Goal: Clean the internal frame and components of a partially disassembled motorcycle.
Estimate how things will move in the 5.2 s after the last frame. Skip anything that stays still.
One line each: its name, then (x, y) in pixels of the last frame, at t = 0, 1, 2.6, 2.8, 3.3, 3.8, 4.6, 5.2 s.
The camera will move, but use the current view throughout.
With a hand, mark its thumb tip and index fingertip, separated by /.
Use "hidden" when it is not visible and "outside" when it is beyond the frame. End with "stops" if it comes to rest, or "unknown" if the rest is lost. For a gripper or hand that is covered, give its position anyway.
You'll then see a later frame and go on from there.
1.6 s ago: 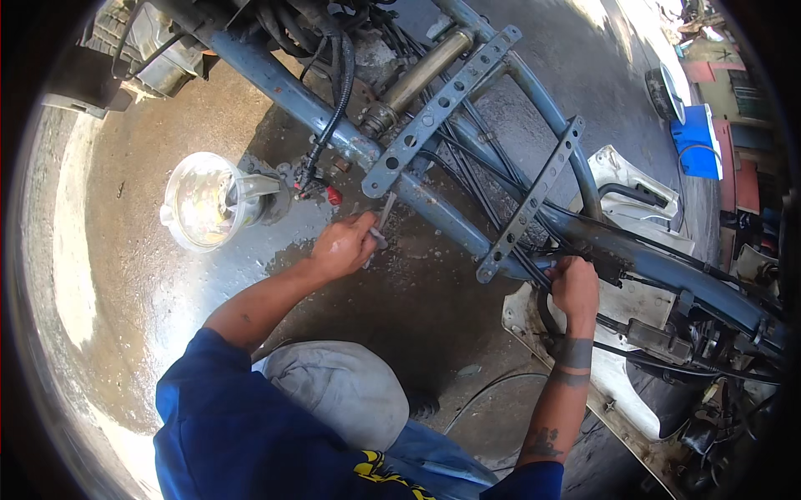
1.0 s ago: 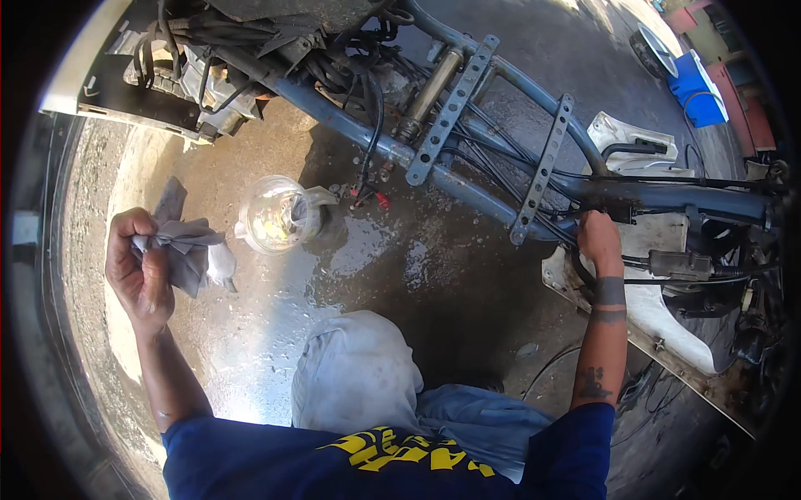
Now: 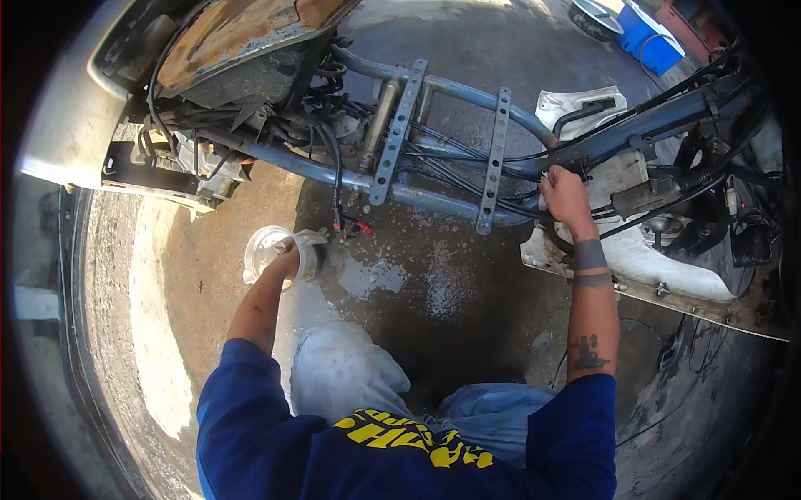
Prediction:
grey cleaning rag: (287, 246) (326, 248) hidden (325, 252) (293, 227) (280, 208) (624, 94) (733, 79)
left hand: (293, 270)/(299, 262) (333, 265)/(329, 249) (334, 268)/(337, 252) (330, 267)/(327, 251) (278, 231)/(275, 224) (248, 198)/(255, 191) (608, 5)/(620, 17) (733, 100)/(735, 82)
right hand: (545, 183)/(551, 184) (545, 185)/(553, 188) (476, 220)/(478, 201) (474, 227)/(482, 200) (491, 193)/(512, 174) (486, 196)/(518, 170) (470, 216)/(494, 192) (477, 209)/(485, 190)

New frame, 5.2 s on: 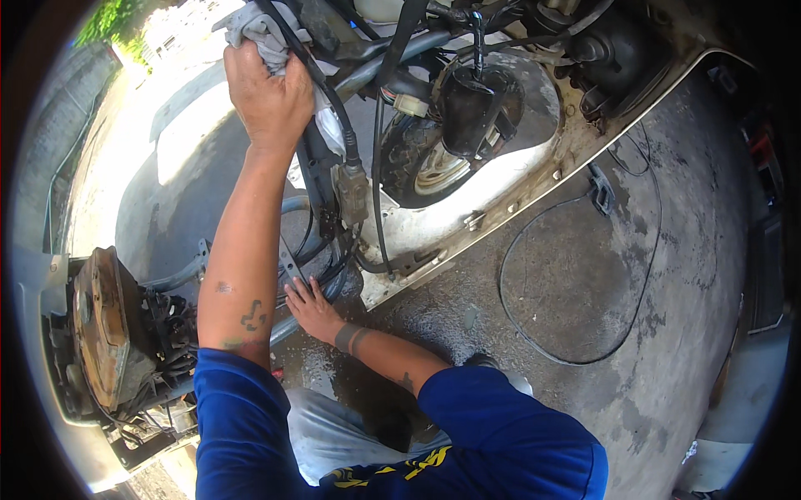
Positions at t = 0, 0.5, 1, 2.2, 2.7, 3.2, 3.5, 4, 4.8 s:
grey cleaning rag: (273, 37) (285, 88) (293, 114) (257, 90) (270, 27) (344, 83) (341, 90) (330, 91) (328, 42)
left hand: (296, 48)/(275, 37) (302, 94)/(291, 88) (294, 131)/(287, 120) outside (320, 69)/(350, 54) (367, 48)/(374, 36) (357, 58)/(367, 48) (331, 57)/(335, 56) (320, 64)/(347, 56)

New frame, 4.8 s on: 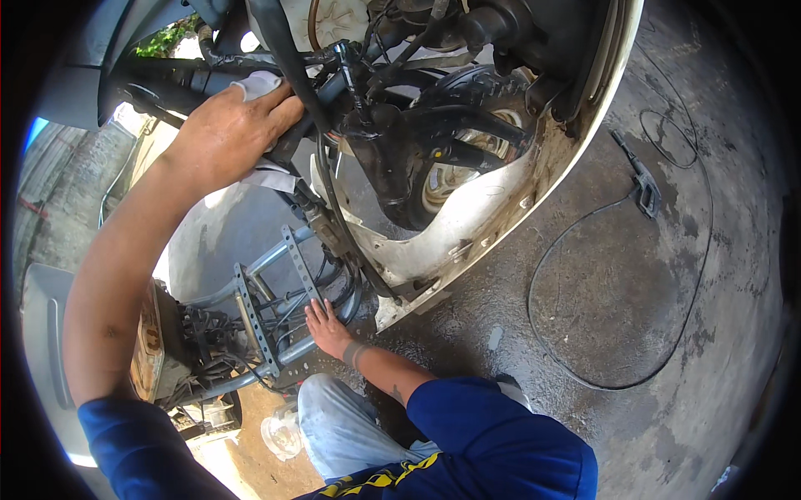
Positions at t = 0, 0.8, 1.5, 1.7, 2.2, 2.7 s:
grey cleaning rag: (259, 106) (276, 114) (280, 118) (252, 131) (204, 387) (289, 423)
left hand: (256, 129)/(282, 112) (287, 158)/(297, 133) (297, 144)/(310, 134) (251, 182)/(262, 165) (208, 395)/(203, 397) (293, 422)/(288, 414)
right hand: (315, 332)/(309, 315) (315, 330)/(309, 313) (315, 331)/(310, 313) (315, 331)/(308, 314) (338, 338)/(320, 313) (369, 358)/(356, 340)

